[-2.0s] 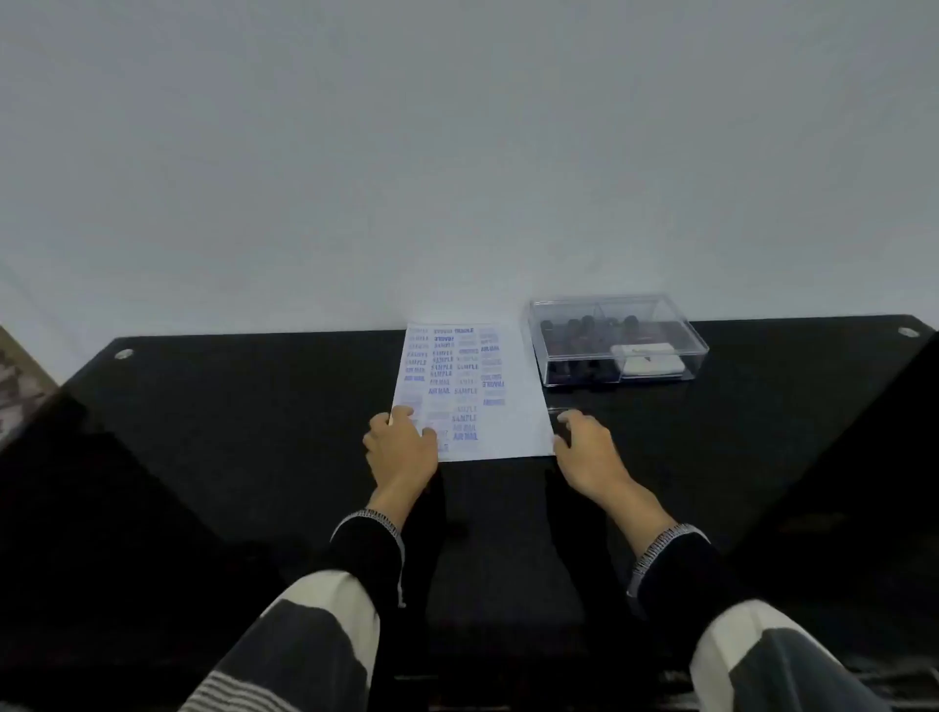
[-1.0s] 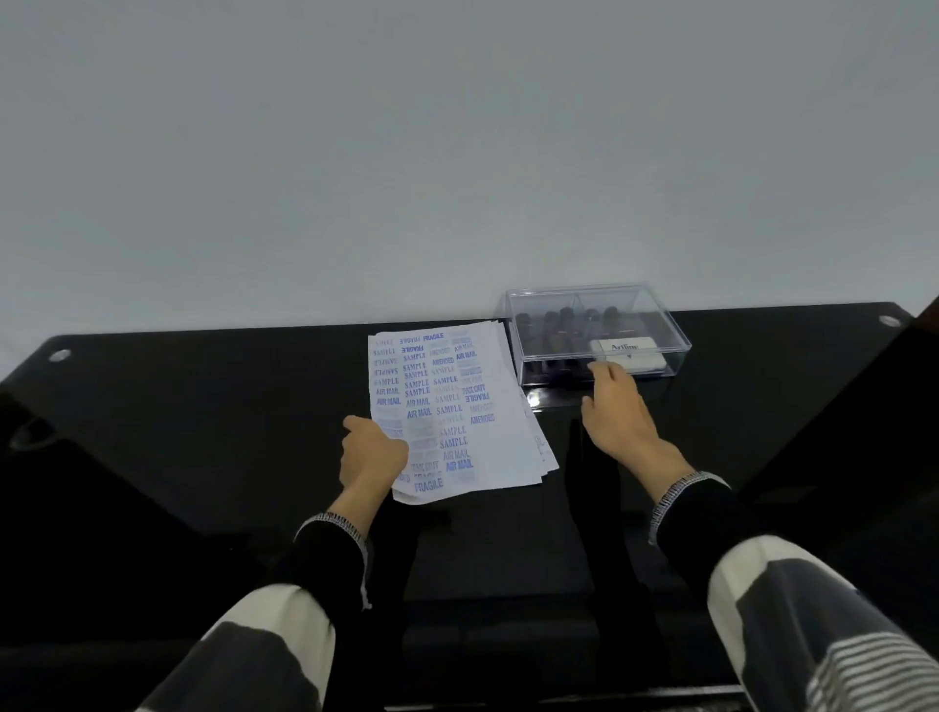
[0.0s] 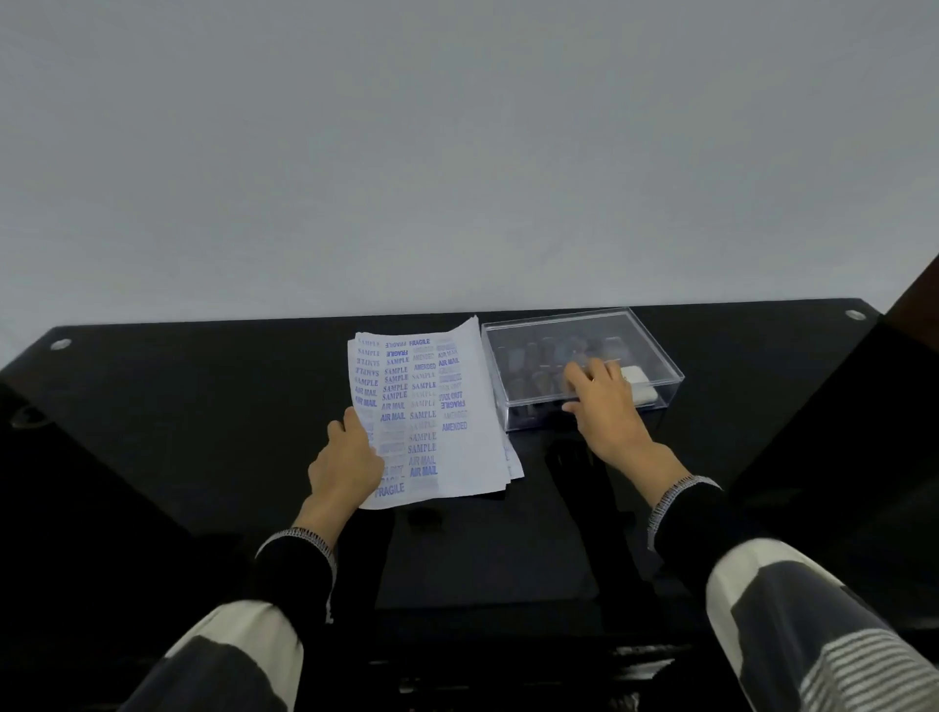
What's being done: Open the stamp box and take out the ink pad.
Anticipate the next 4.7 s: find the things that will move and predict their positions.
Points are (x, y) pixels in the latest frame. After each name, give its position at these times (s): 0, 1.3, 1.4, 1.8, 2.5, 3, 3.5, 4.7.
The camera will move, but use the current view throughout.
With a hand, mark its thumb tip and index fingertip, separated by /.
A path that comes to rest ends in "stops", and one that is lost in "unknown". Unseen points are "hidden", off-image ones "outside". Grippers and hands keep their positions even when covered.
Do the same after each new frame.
stack of stamped white paper: (428, 413) (406, 437) (406, 437) (406, 437) (406, 437) (406, 437) (394, 460) (407, 426)
clear plastic stamp box: (580, 379) (590, 437) (586, 426) stops
clear plastic box lid: (578, 354) (601, 366) (596, 326) (555, 320) (552, 336) stops
Artline blue ink pad with white lid: (632, 386) (632, 386) (632, 386) (632, 386) (632, 386) (632, 386) (632, 386) (622, 436)
left hand: (369, 445)/(357, 417) (518, 383)/(516, 392) (516, 352)/(515, 359) (506, 336)/(505, 337) (496, 375)/(491, 366) (398, 396)/(410, 380) (356, 478)/(295, 467) (357, 466)/(338, 445)
right hand: (574, 399)/(571, 384) (653, 459)/(677, 433) (656, 463)/(679, 432) (662, 464)/(683, 424) (663, 464)/(684, 425) (663, 464)/(706, 425) (602, 475)/(603, 439) (619, 435)/(636, 423)

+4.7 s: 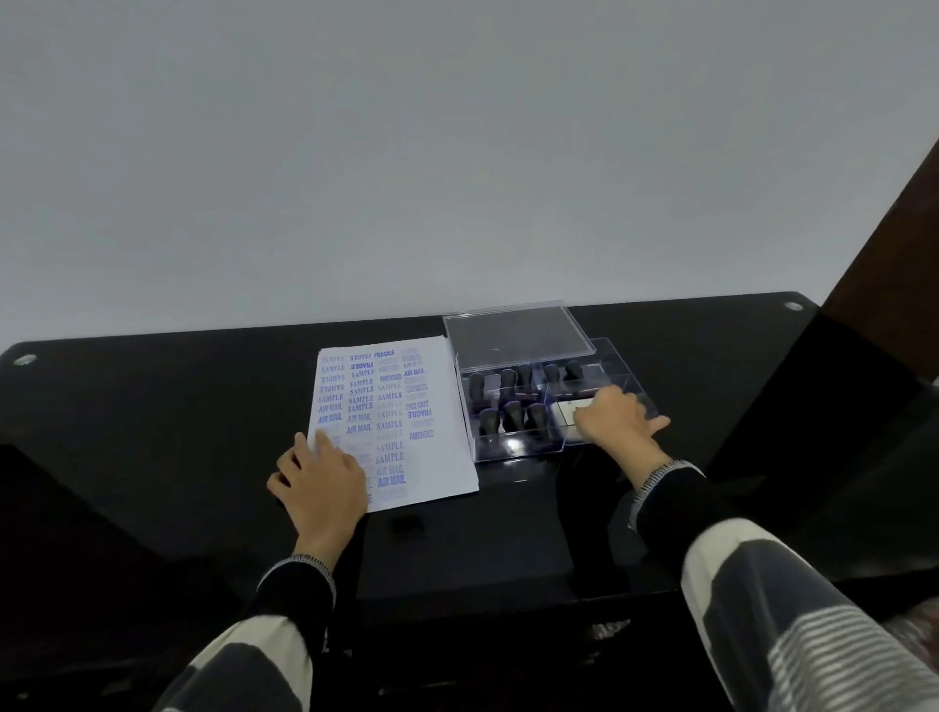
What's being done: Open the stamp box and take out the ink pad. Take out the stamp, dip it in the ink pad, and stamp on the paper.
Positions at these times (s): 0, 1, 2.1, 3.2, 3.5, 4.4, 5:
Artline blue ink pad with white lid: (587, 415) (498, 377) (553, 518) (558, 524) stops
purple-topped black rubber stamp: (537, 418) (537, 418) (537, 418) hidden hidden (547, 392) (540, 400)
left hand: (339, 463)/(319, 444) (480, 399)/(450, 338) (529, 567)/(518, 487) (357, 468)/(333, 452) (364, 468)/(327, 453) (346, 471)/(301, 462) (315, 469)/(320, 466)
right hand: (586, 418)/(602, 408) (521, 376)/(516, 360) (599, 470)/(592, 487) (545, 416)/(540, 410) (536, 416)/(541, 393) (537, 392)/(541, 388) (530, 405)/(539, 391)

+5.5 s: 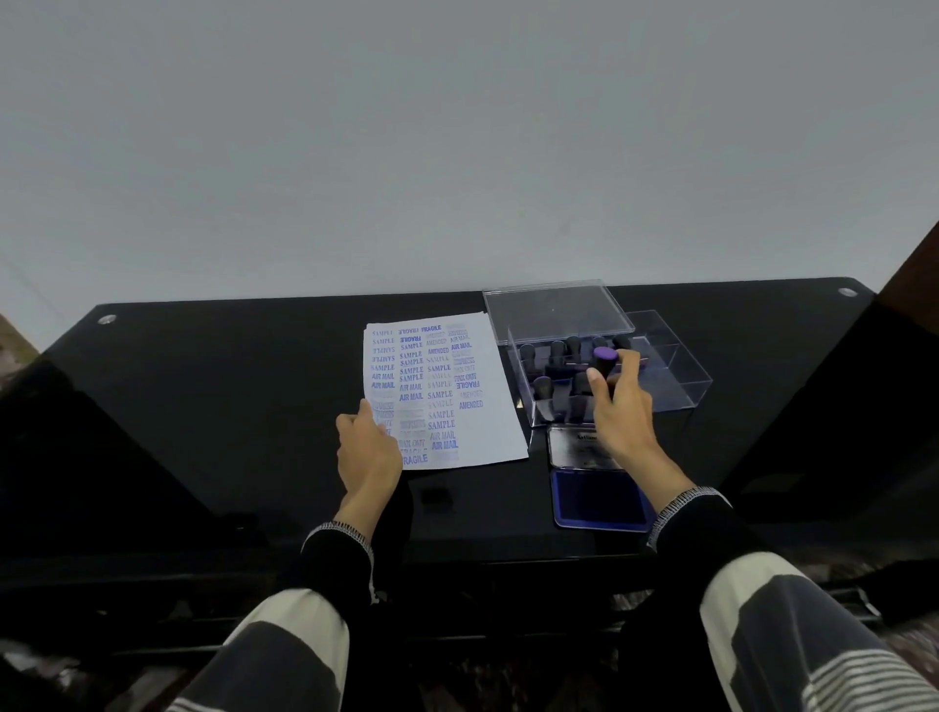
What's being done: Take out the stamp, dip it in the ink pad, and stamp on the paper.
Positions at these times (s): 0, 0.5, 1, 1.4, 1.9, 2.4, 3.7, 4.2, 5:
purple-topped black rubber stamp: (603, 367) (586, 399) (623, 463) (628, 464) (613, 466) (615, 468) (611, 455) (611, 460) (483, 399)
left hand: (374, 426)/(373, 410) (390, 441)/(360, 412) (561, 529)/(555, 461) (582, 522)/(567, 461) (433, 434)/(426, 418) (435, 440)/(383, 421) (435, 441)/(384, 425) (436, 440)/(384, 424) (439, 443)/(435, 422)
right hand: (591, 369)/(600, 356) (577, 402)/(584, 388) (613, 459)/(614, 436) (615, 460)/(620, 441) (610, 463)/(600, 440) (600, 461)/(606, 454) (598, 450)/(604, 451) (599, 456)/(603, 452) (475, 392)/(478, 390)

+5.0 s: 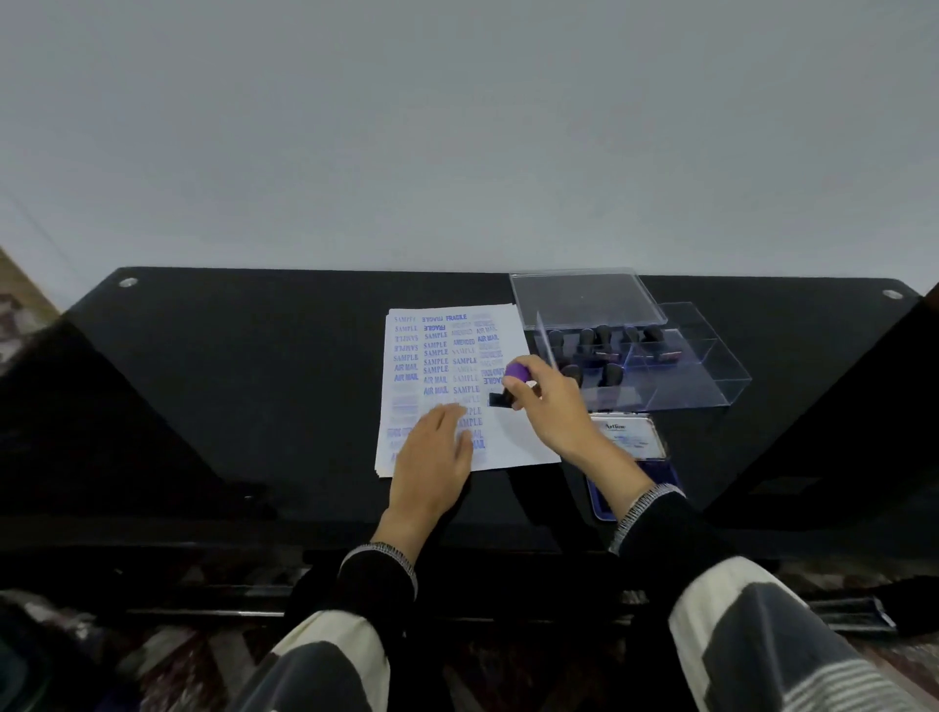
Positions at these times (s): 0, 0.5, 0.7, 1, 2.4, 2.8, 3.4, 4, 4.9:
purple-topped black rubber stamp: (512, 385) (501, 391) (501, 393) (500, 392) (545, 373) (634, 431) (652, 471) (641, 456) (646, 466)
left hand: (464, 427)/(460, 405) (465, 429)/(465, 403) (466, 429)/(462, 404) (466, 429)/(459, 405) (448, 423)/(440, 413) stops
right hand: (505, 377)/(507, 375) (491, 386)/(495, 383) (490, 387)/(495, 383) (492, 385)/(496, 381) (552, 359)/(546, 353) (633, 424)/(623, 404) (656, 468)/(643, 454) (646, 454)/(637, 441) (646, 462)/(638, 454)

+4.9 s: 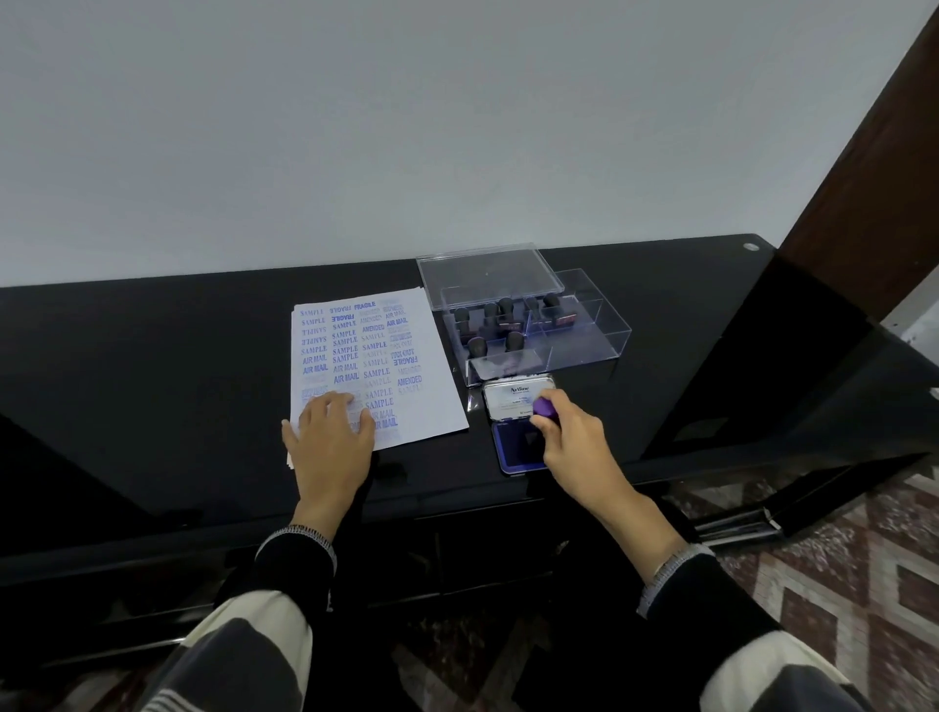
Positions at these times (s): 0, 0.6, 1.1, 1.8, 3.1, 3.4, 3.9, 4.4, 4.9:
purple-topped black rubber stamp: (541, 418) (540, 412) (543, 423) (545, 427) (545, 428) (546, 425) (542, 425) (505, 388) (415, 366)
left hand: (362, 413)/(350, 403) (362, 413)/(350, 403) (363, 414)/(349, 402) (362, 412)/(349, 402) (362, 414)/(350, 403) (363, 413)/(349, 402) (361, 414)/(348, 401) (362, 412)/(348, 401) (373, 406)/(372, 392)
right hand: (541, 415)/(534, 409) (538, 405)/(532, 399) (543, 421)/(537, 412) (542, 427)/(537, 411) (545, 429)/(538, 407) (546, 426)/(539, 406) (543, 430)/(534, 410) (502, 376)/(495, 367) (407, 362)/(408, 360)

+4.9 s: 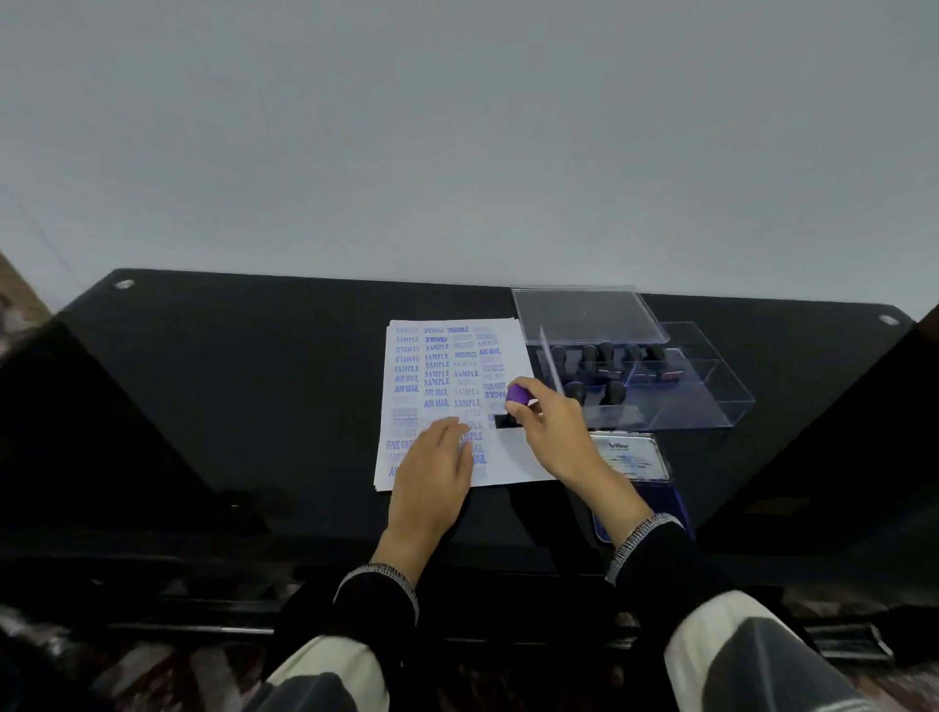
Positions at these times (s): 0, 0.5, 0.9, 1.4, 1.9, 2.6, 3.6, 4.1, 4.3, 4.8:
purple-topped black rubber stamp: (515, 405) (505, 414) (504, 418) stops
left hand: (466, 440)/(464, 423) (467, 445)/(475, 429) (466, 447)/(478, 430) (466, 445)/(474, 429) (458, 442)/(419, 422) (458, 441)/(419, 421) (402, 424)/(383, 418) stops
right hand: (508, 400)/(508, 397) (498, 409)/(500, 408) (496, 412)/(500, 418) (495, 416)/(500, 418) (500, 424)/(498, 418) (499, 413)/(497, 410) (500, 424)/(496, 419) stops

